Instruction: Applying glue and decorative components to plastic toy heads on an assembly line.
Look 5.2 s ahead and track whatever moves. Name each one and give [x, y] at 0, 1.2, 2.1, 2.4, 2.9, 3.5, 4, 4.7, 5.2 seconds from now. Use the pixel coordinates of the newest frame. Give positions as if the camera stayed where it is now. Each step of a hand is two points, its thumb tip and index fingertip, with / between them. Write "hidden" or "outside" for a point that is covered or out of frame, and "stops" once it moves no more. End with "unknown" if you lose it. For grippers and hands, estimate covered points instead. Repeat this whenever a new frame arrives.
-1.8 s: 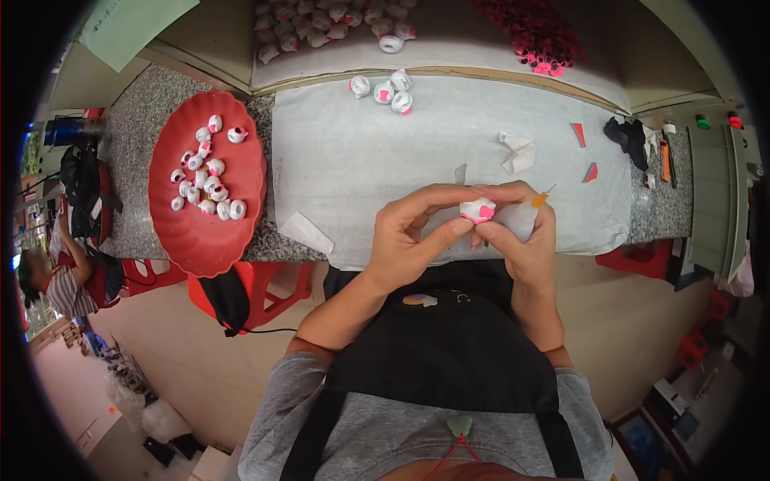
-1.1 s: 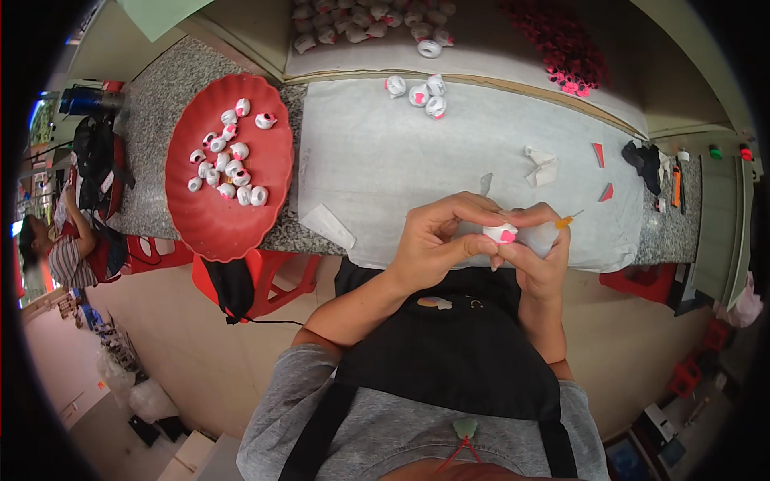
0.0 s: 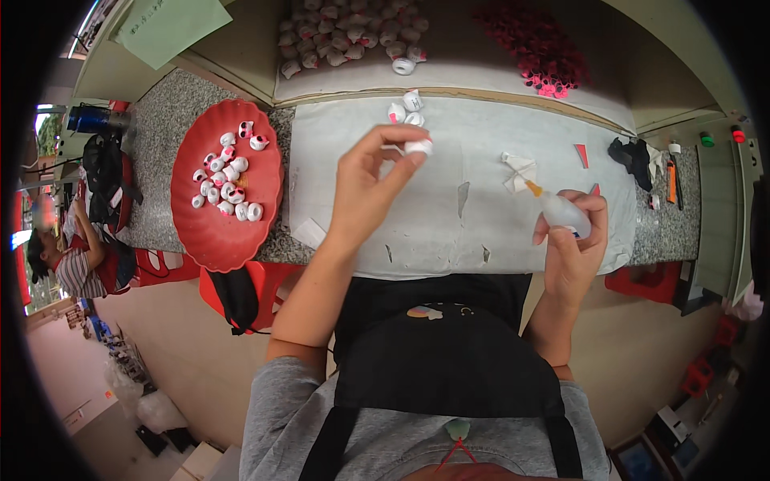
translucent glue bottle with orange needle tip: [563, 214] [529, 281] [531, 280] [528, 281] [557, 160] [543, 70] [536, 207] [530, 228] [507, 235]
white toy cat head with pink bow: [417, 148] [461, 201] [466, 205] [466, 206] [392, 164] [395, 171] [435, 180] [469, 208] [463, 213]
tiny pink toy sunglasses: hidden hidden hidden hidden hidden hidden [489, 210] [470, 218] [462, 223]
left hand: [415, 154]/[418, 138] [460, 221]/[457, 178] [466, 226]/[466, 183] [466, 226]/[471, 191] [402, 186]/[387, 147] [408, 192]/[398, 151] [436, 200]/[429, 161] [462, 226]/[467, 197] [453, 227]/[458, 198]
right hand: [549, 229]/[564, 199] [493, 295]/[547, 275] [491, 290]/[546, 275] [490, 292]/[544, 275] [539, 168]/[554, 150] [521, 72]/[530, 65] [495, 204]/[497, 196] [483, 226]/[492, 221] [467, 241]/[476, 205]

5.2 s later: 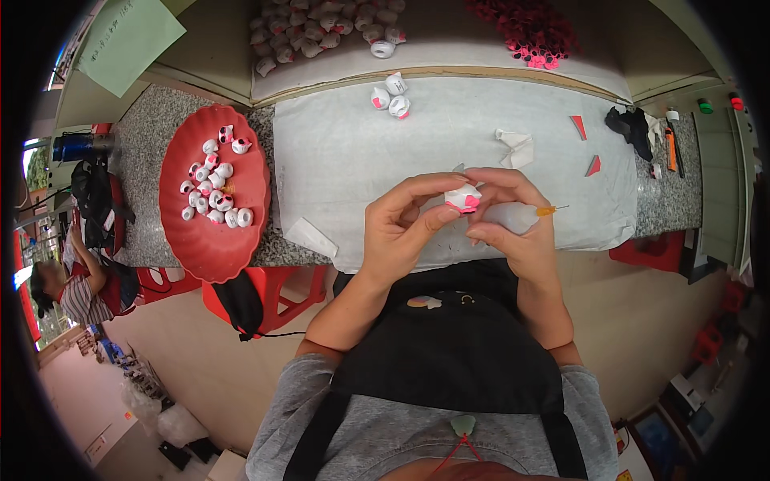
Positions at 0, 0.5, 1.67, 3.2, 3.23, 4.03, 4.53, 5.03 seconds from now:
translucent glue bottle with orange needle tip: [511, 218] [522, 223] [521, 210] [583, 237] [577, 243] [542, 265] stops
white toy cat head with pink bow: [463, 198] [475, 211] [476, 198] [225, 186] stops
white toy cat head with pink bow: [399, 107] [399, 107] [399, 107] [460, 180] [459, 181] [456, 187] [463, 190] [466, 192]
tiny pink toy sunglasses: [462, 208] [472, 220] [476, 207] hidden hidden hidden hidden hidden
left hand: [453, 213]/[456, 182] [457, 221]/[466, 199] [459, 213]/[462, 186] [458, 198]/[454, 158] [458, 200]/[452, 159] [458, 208]/[448, 164] [463, 212]/[455, 166] [468, 215]/[468, 176]
right hand: [470, 226]/[476, 188] [472, 226]/[479, 197] [474, 214]/[475, 189] [568, 256]/[606, 227] [562, 261]/[602, 232] [504, 283]/[561, 259] stops

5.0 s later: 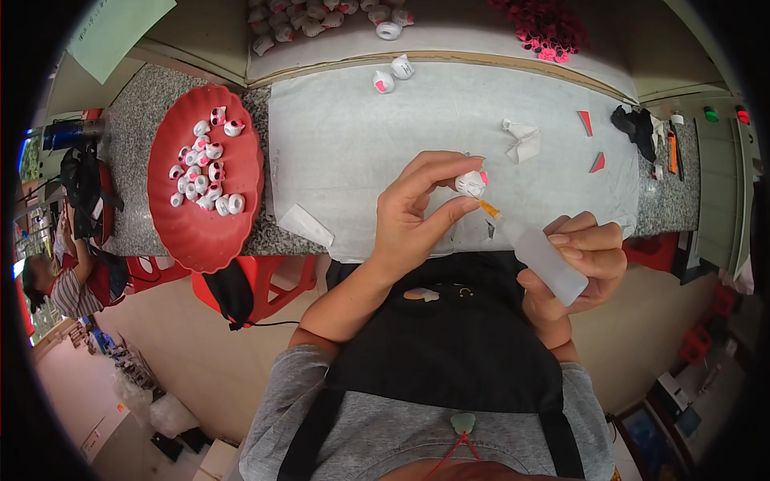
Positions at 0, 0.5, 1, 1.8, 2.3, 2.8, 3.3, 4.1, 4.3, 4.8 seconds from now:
translucent glue bottle with orange needle tip: [547, 262] [579, 171] [556, 34] [529, 170] [561, 189] [540, 197] [522, 199] [528, 199] [526, 198] [542, 153]
white toy cat head with pink bow: [472, 183] [400, 141] [387, 146] [473, 177] [475, 175] [482, 184] [478, 194] [481, 193] [481, 191] [455, 169]
tiny pink toy sunglasses: hidden hidden hidden [486, 156] [510, 187] [478, 193] [474, 203] [479, 202] [479, 201] [459, 178]
left hand: [473, 206]/[475, 166] [412, 167]/[395, 121] [401, 167]/[385, 124] [472, 199]/[466, 151] [467, 198]/[463, 148] [470, 196]/[477, 170] [463, 209]/[471, 173] [469, 209]/[475, 174] [470, 209]/[477, 175] [449, 181]/[453, 150]
right hand: [508, 279]/[567, 255] [558, 177]/[584, 154] [542, 41]/[552, 30] [489, 164]/[496, 152] [513, 192]/[523, 183] [492, 200]/[500, 192] [472, 217]/[481, 174] [482, 211]/[486, 180] [483, 208]/[486, 178] [536, 152]/[538, 135]

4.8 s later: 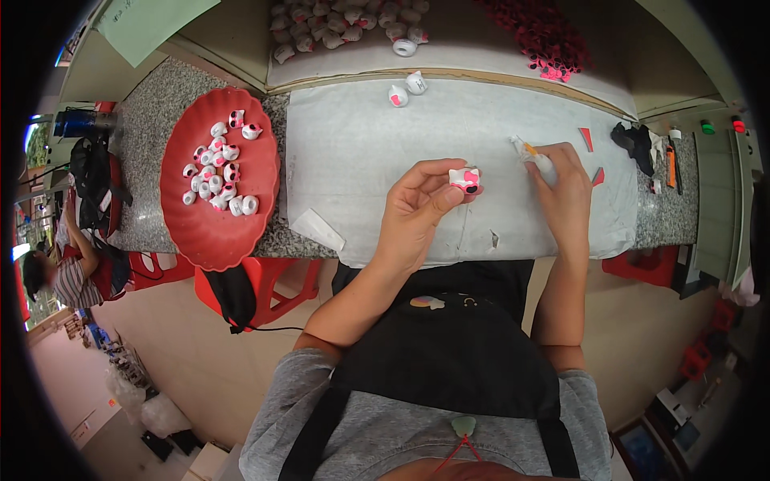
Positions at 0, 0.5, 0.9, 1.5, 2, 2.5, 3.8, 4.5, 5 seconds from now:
translucent glue bottle with orange needle tip: [544, 167] [490, 228] [572, 196] [516, 198] [501, 185] [514, 195] [612, 179] [541, 225] [515, 224]
white toy cat head with pink bow: [464, 179] [457, 177] [459, 172] [462, 192] [449, 191] [463, 194] [466, 184] [480, 190] [473, 190]
tiny pink toy sunglasses: [467, 189] [463, 185] [460, 182] [461, 200] [448, 197] [463, 202] hidden [483, 198] [473, 198]
crumpled white tissue: [523, 149] [459, 184] [524, 174] [484, 187] [469, 179] [552, 148] stops
small red-handled blade: [598, 177] [598, 177] [598, 177] [598, 177] [598, 177] [598, 177] hidden [502, 196] [493, 191]
left hand: [458, 191]/[462, 163] [453, 190]/[451, 164] [452, 182]/[455, 155] [466, 209]/[458, 174] [462, 208]/[450, 179] [470, 214]/[456, 182] [471, 192]/[473, 175] [480, 206]/[480, 174] [476, 208]/[476, 175]
right hand: [539, 166]/[541, 151] [479, 194]/[477, 181] [540, 185]/[551, 161] [478, 198]/[481, 185] [465, 191]/[478, 178] [488, 198]/[483, 172] [603, 175]/[609, 174] [514, 204]/[516, 195] [508, 205]/[508, 194]

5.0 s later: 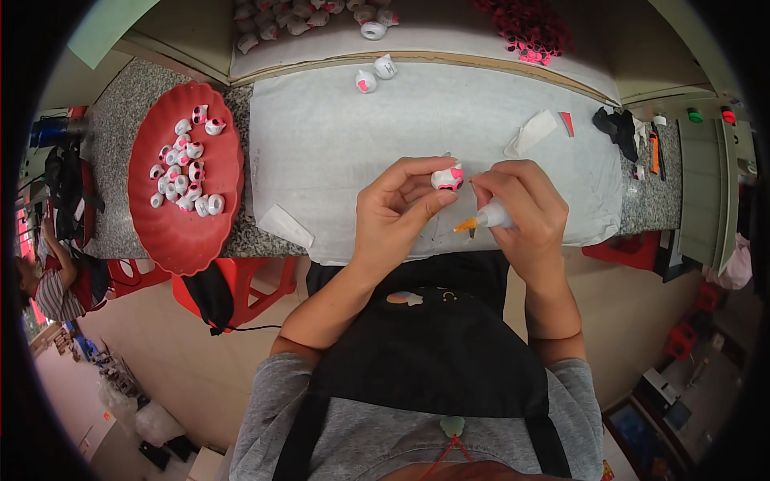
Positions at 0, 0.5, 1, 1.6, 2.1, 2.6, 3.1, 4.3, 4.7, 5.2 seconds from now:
translucent glue bottle with orange needle tip: [494, 214] [543, 191] [542, 202] [564, 190] [492, 207] [494, 205] [503, 200] [534, 191] [488, 175] [483, 176]
small red-handled blade: [469, 179] [514, 161] [559, 170] [509, 176] [462, 183] [465, 183] [469, 178] [576, 179] stops
left hand: [451, 198]/[451, 163] [447, 192]/[448, 160] [446, 182]/[454, 157] [444, 178]/[453, 148] [452, 185]/[455, 155] [456, 189]/[456, 158] [456, 188]/[455, 157] [440, 177]/[447, 154] [434, 188]/[439, 158] [428, 181]/[433, 150]
right hand: [486, 194]/[486, 182] [521, 183]/[528, 166] [518, 188]/[524, 168] [546, 177]/[550, 170] [470, 193]/[476, 179] [478, 194]/[483, 182] [478, 184]/[485, 181] [501, 177]/[508, 160] [453, 167]/[446, 159] [452, 172]/[442, 162]

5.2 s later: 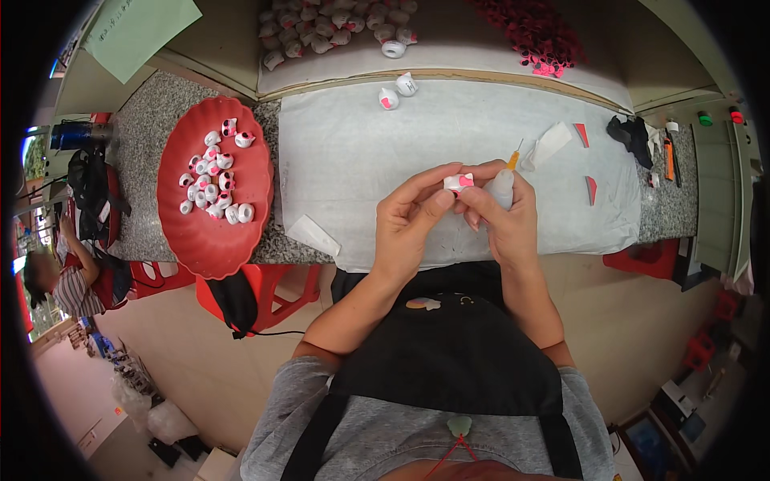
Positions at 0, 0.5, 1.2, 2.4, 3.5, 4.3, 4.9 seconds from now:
translucent glue bottle with orange needle tip: [500, 189] [504, 200] [530, 170] [538, 263] [531, 264] [538, 247] [507, 25]
white toy cat head with pink bow: [389, 99] [389, 99] [389, 99] [447, 183] [455, 187] [448, 180] [409, 152]
left hand: [448, 194]/[453, 165] [449, 206]/[455, 178] [346, 129]/[350, 103] [452, 204]/[439, 161] [461, 208]/[451, 165] [452, 200]/[443, 160] [417, 170]/[400, 136]
right hand: [471, 186]/[461, 176] [462, 207]/[467, 183] [506, 186]/[525, 143] [498, 280]/[555, 249] [494, 276]/[547, 254] [503, 253]/[557, 230] [506, 30]/[505, 11]

